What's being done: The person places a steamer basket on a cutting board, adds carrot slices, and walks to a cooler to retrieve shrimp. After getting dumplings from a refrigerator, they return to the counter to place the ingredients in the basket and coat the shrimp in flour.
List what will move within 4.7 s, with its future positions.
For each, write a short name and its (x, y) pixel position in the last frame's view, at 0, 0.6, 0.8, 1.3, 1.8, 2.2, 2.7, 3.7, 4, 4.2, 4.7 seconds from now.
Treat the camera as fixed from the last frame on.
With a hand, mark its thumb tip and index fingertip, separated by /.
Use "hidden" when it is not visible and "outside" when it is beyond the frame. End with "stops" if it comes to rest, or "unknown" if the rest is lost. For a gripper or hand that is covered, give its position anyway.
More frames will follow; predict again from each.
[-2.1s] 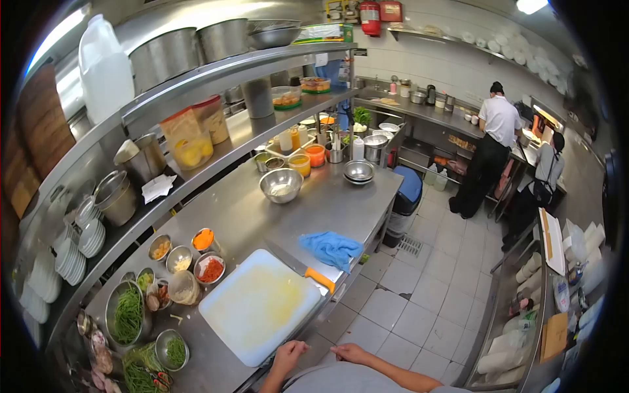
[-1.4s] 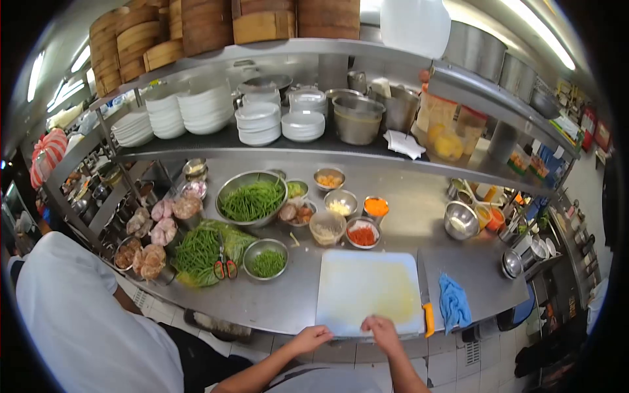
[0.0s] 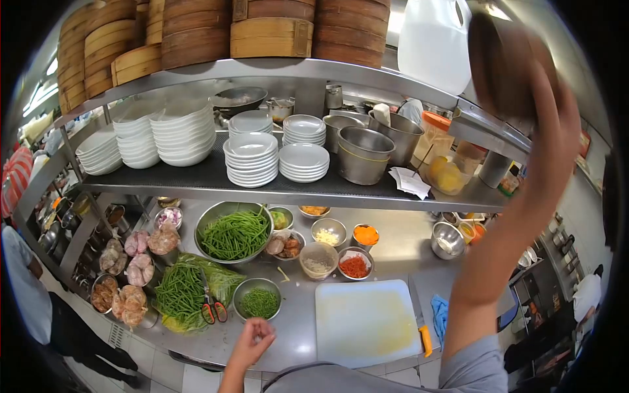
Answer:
small bamboo steamer basket: (511, 69) (352, 324) stops
white perforated steamer liner: hidden hidden hidden (364, 136) (344, 304) (354, 325) (352, 324) stops
single carrot slice: hidden hidden hidden hidden hidden hidden hidden hidden hidden (372, 233) (364, 263)
left hand: (273, 333)/(268, 325) (369, 153)/(361, 143) (368, 153)/(359, 144) (371, 136)/(368, 131) (347, 289)/(344, 283) (363, 327)/(361, 311) (363, 336)/(356, 315) (355, 325)/(353, 321) (352, 323)/(348, 316) (350, 323)/(346, 315) (351, 322)/(338, 303)
right hand: (534, 67)/(527, 61) (348, 347)/(349, 334) (348, 344)/(348, 332) (355, 338)/(353, 327) (386, 309)/(387, 298) (385, 260)/(384, 254) (362, 236)/(367, 229) (358, 310)/(354, 303) (376, 245)/(377, 240) (371, 234)/(375, 229) (367, 261)/(368, 259)

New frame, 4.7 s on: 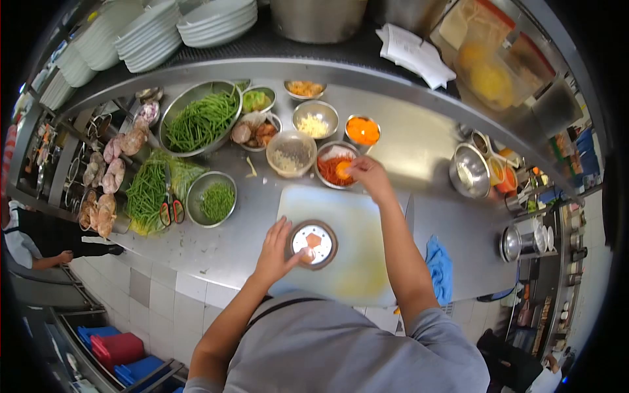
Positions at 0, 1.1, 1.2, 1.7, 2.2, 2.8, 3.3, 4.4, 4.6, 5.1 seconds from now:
single carrot slice: (343, 170) (309, 246) (308, 246) hidden hidden hidden hidden hidden hidden hidden
left hand: (302, 250)/(289, 221) (284, 267)/(281, 252) (260, 289)/(258, 278) (194, 343)/(200, 343) (167, 375)/(170, 378) (135, 372)/(138, 369) (85, 334)/(89, 335) (52, 272)/(55, 275) (48, 263)/(50, 266) (42, 249)/(43, 250)
right hand: (348, 168)/(350, 164) (313, 253)/(316, 245) (319, 242)/(322, 234) (161, 343)/(158, 334) (167, 297)/(171, 296) (90, 331)/(91, 328) (94, 302)/(97, 300) (55, 253)/(57, 251) (52, 245)/(54, 245) (52, 222)/(53, 221)

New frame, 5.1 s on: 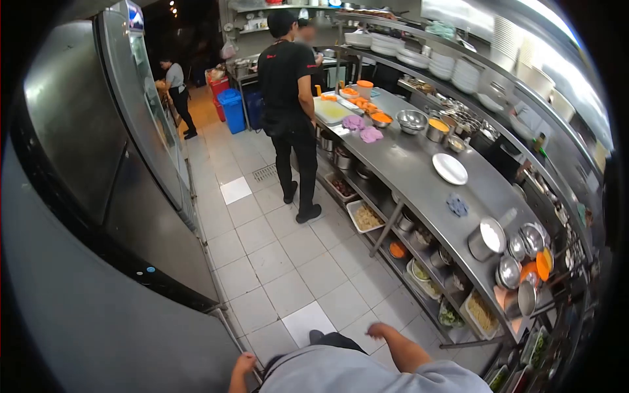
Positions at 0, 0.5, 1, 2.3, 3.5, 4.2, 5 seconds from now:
small steel bowl: hidden hidden hidden (270, 54) (279, 55) (282, 48) (294, 51)
left hand: (256, 354)/(256, 356) (219, 294)/(218, 298) (202, 179)/(201, 181) (225, 107)/(224, 109) (276, 59)/(272, 59) (274, 52)/(274, 51) (290, 55)/(287, 55)
right hand: (362, 333)/(370, 336) (270, 232)/(273, 229) (268, 190)/(271, 194) (255, 108)/(256, 111) (298, 86)/(298, 87) (322, 70)/(324, 72) (311, 56)/(308, 58)

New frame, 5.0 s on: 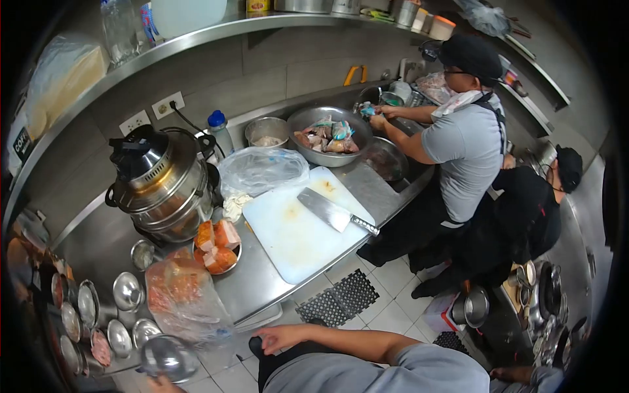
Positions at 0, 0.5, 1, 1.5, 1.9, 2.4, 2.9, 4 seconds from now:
small steel bowl: (169, 358) (300, 324) (292, 372) (278, 370) (259, 376) (232, 379) (206, 342) (207, 339)
white cooler lid: (259, 316) (259, 316) (259, 316) (259, 316) (259, 316) (228, 319) (234, 308) (235, 309)
left hand: (166, 370)/(151, 369) (302, 381)/(300, 376) outside (321, 383)/(312, 380) (263, 383)/(265, 382) (235, 383)/(238, 380) (211, 342)/(214, 338) (209, 338)/(211, 334)
right hand: (266, 351)/(253, 338) (310, 327)/(313, 331) (297, 360)/(303, 359) (282, 362)/(289, 357) (260, 367)/(263, 360) (228, 303)/(226, 292) (259, 305)/(260, 292) (255, 289)/(253, 286)

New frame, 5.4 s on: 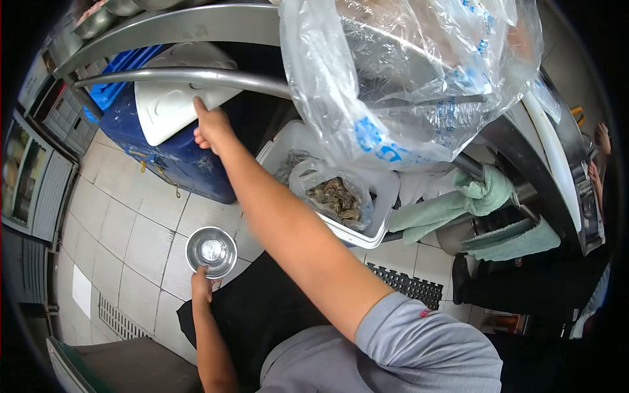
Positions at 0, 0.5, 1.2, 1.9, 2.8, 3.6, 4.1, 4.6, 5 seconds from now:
small steel bowl: (211, 253) (207, 255) (213, 256) (218, 256) (219, 257) (219, 253) (235, 247) (223, 249) (225, 251)
clear plastic bag of shrimp: (334, 195) (329, 194) (330, 192) (326, 190) (325, 189) stops
raw shrimp: hidden hidden hidden hidden hidden (341, 190) (251, 229) (219, 249) (221, 249)
left hand: (204, 262)/(209, 260) (201, 265)/(207, 263) (206, 264)/(210, 262) (209, 265)/(212, 264) (207, 265)/(210, 264) (210, 262)/(214, 263) (225, 257)/(232, 257) (214, 260)/(220, 258) (215, 261)/(222, 260)
right hand: (198, 91)/(199, 107) (356, 223)/(356, 211) (321, 146)/(323, 151) (361, 223)/(357, 221) (332, 197)/(333, 189) (341, 173)/(341, 174) (252, 216)/(250, 212) (355, 192)/(362, 181) (344, 154)/(343, 156)

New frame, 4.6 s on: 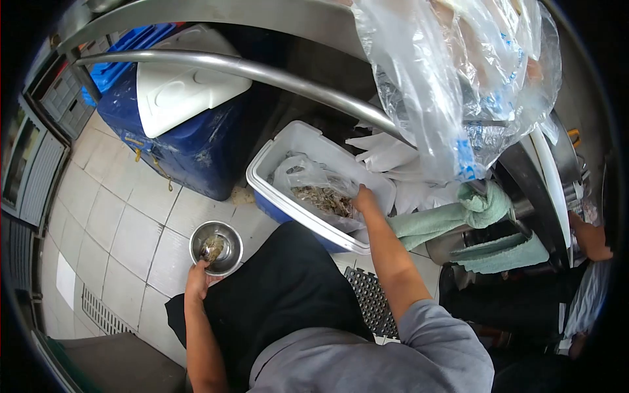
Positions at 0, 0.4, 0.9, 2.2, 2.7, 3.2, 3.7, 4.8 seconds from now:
small steel bowl: (216, 248) (218, 249) (219, 250) (222, 251) (232, 257) (225, 258) (226, 254) (269, 190)
raw shrimp: (212, 248) (214, 247) (215, 249) (218, 251) (228, 253) hidden hidden hidden
raw shrimp: hidden hidden hidden (339, 201) (231, 265) (225, 258) (225, 252) hidden
left hand: (206, 258)/(213, 257) (207, 260)/(213, 259) (209, 260)/(214, 258) (211, 261)/(217, 260) (219, 265)/(225, 264) (212, 267)/(217, 266) (213, 262)/(218, 259) (253, 203)/(243, 189)
right hand: (352, 198)/(359, 187) (345, 159)/(344, 161) (349, 179)/(350, 172) (351, 187)/(349, 186) (264, 213)/(262, 204) (296, 200)/(295, 193) (331, 186)/(335, 175) (222, 75)/(237, 78)

